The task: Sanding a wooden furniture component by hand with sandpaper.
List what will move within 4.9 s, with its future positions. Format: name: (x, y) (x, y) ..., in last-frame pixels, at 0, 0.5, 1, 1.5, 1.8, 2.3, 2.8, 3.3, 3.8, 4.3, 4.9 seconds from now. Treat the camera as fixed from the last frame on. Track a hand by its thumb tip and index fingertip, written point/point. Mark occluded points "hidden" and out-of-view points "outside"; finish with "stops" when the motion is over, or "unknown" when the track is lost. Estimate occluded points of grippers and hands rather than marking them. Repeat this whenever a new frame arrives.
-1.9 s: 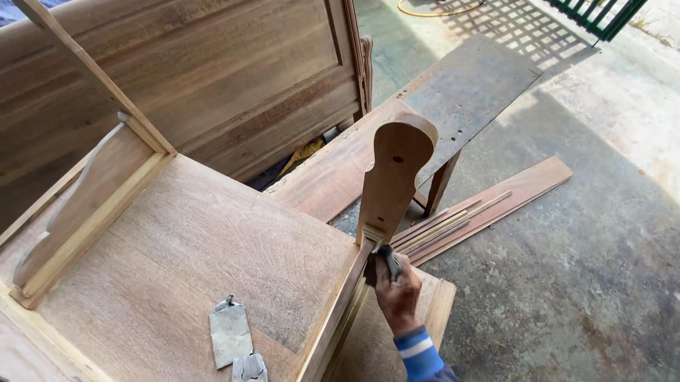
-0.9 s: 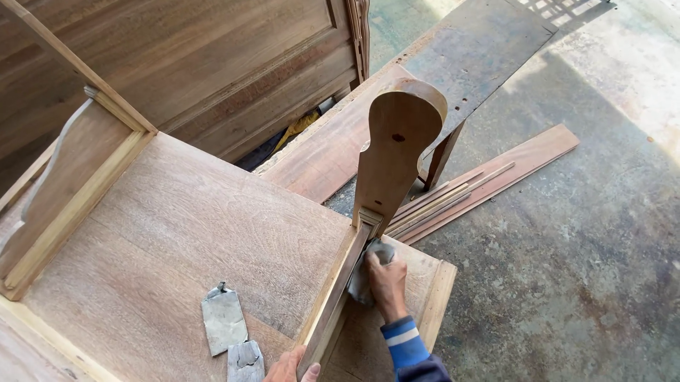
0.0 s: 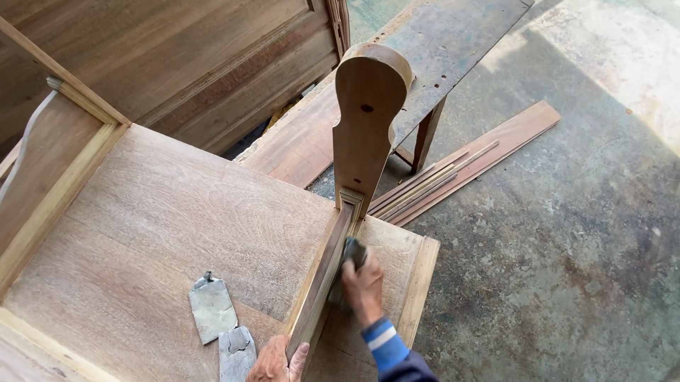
folded gray sandpaper: (351, 263) (348, 270) (330, 315) (326, 333) (367, 248) outside outside outside outside outside outside
left hand: (303, 348)/(287, 340) (304, 348)/(288, 342) (303, 349)/(288, 341) (303, 350)/(287, 344) (280, 365)/(277, 362) outside outside (449, 293)/(427, 301) (450, 299)/(437, 303) (445, 317)/(437, 319) (443, 308)/(431, 308)
right hand: (348, 269)/(348, 265) (347, 274)/(347, 271) (333, 310)/(335, 300) (327, 316)/(331, 310) (364, 249)/(368, 248) outside/(339, 381) outside (321, 378)/outside (326, 370)/(319, 374) outside outside

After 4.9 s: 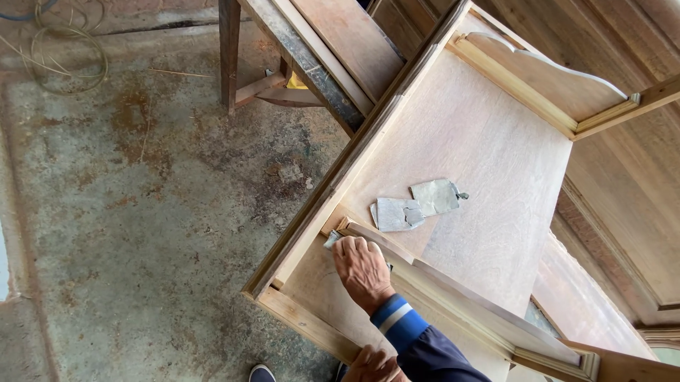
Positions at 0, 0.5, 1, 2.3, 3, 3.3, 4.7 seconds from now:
folded gray sandpaper: (337, 241) (340, 235) (331, 234) (336, 230) (382, 262) (335, 235) (419, 288)
left hand: (414, 381)/(413, 369) (407, 380)/(404, 372) (409, 379)/(409, 368) (400, 375)/(407, 357) unknown
right hand: (351, 262)/(346, 243) (356, 260)/(350, 241) (347, 258)/(341, 236) (353, 251)/(351, 234) (388, 269)/(388, 262) (356, 257)/(353, 241) (428, 301)/(424, 285)

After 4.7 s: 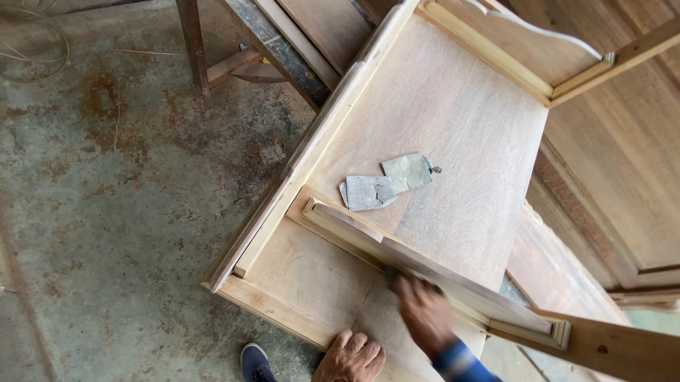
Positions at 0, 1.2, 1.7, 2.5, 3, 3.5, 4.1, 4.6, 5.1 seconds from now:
folded gray sandpaper: (395, 279) (297, 228) (295, 228) (369, 272) (373, 267) (382, 277) (374, 268) (313, 208) (338, 229)
left hand: (377, 367)/(378, 354) (386, 376)/(385, 363) (388, 373)/(385, 364) (268, 223)/(249, 194) (270, 220)/(258, 204) (269, 218)/(256, 202) (268, 220)/(258, 209) (261, 222)/(256, 203) (251, 226)/(248, 203)
right hand: (404, 292)/(400, 276) (313, 244)/(315, 238) (319, 244)/(319, 241) (376, 284)/(376, 273) (372, 269)/(374, 267) (381, 280)/(386, 274) (377, 279)/(379, 267) (303, 220)/(307, 202) (329, 240)/(332, 226)

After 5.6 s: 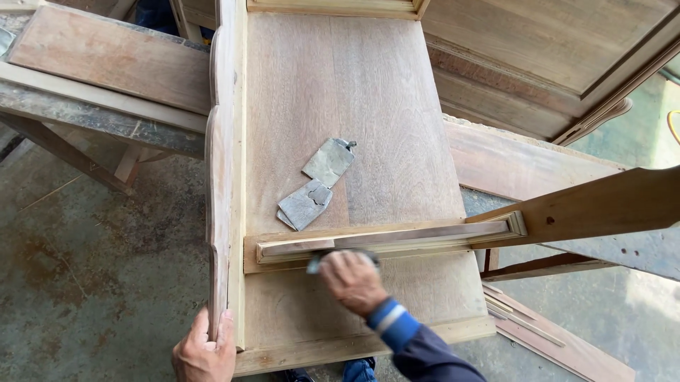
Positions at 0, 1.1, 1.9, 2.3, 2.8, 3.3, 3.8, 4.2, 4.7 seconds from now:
folded gray sandpaper: (338, 261) (329, 261) (264, 267) (326, 263) (398, 256) (466, 258) (415, 261) (425, 252) (437, 250)
left hand: (229, 317)/(217, 301) (228, 310)/(213, 301) (228, 309)/(213, 298) (224, 312)/(207, 295) (223, 317)/(207, 298) (221, 317)/(205, 304) (270, 285)/(259, 248) (289, 256)/(295, 237) (301, 252)/(315, 236)
right hand: (333, 270)/(332, 264) (341, 265)/(338, 261) (274, 277)/(266, 266) (340, 270)/(335, 260) (394, 266)/(392, 256) (463, 260)/(467, 257) (425, 255)/(428, 254) (434, 247)/(435, 251) (428, 251)/(435, 256)

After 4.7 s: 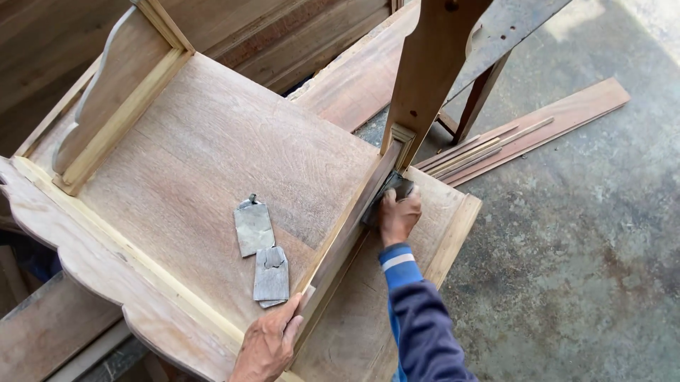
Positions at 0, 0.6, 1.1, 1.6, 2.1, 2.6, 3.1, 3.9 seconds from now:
folded gray sandpaper: (389, 195) (351, 250) (341, 267) (330, 282) (348, 245) (370, 215) (359, 233) (353, 242)
left hand: (298, 318)/(297, 293) (295, 317)/(295, 295) (292, 321)/(295, 297) (293, 316)/(292, 299) (288, 320)/(287, 301) (289, 315)/(286, 299) (285, 322)/(283, 302) (282, 326)/(280, 303)
right hand: (384, 203)/(392, 200) (349, 250)/(357, 248) (342, 265)/(348, 263) (336, 273)/(340, 274) (349, 243)/(355, 240) (370, 215)/(375, 211) (359, 229)/(364, 228) (351, 241)/(357, 239)

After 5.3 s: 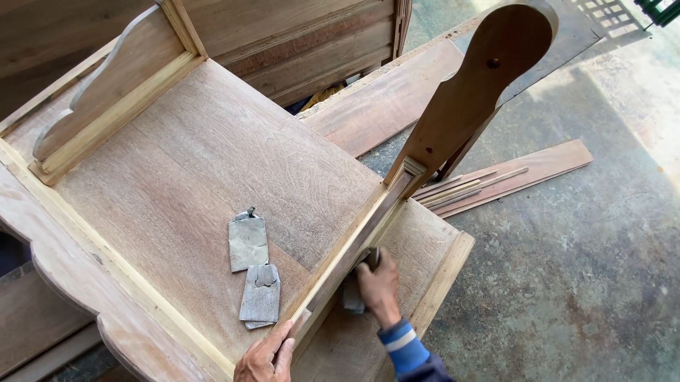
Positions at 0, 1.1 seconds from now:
right hand: (367, 259)/(374, 252) (362, 272)/(365, 261)

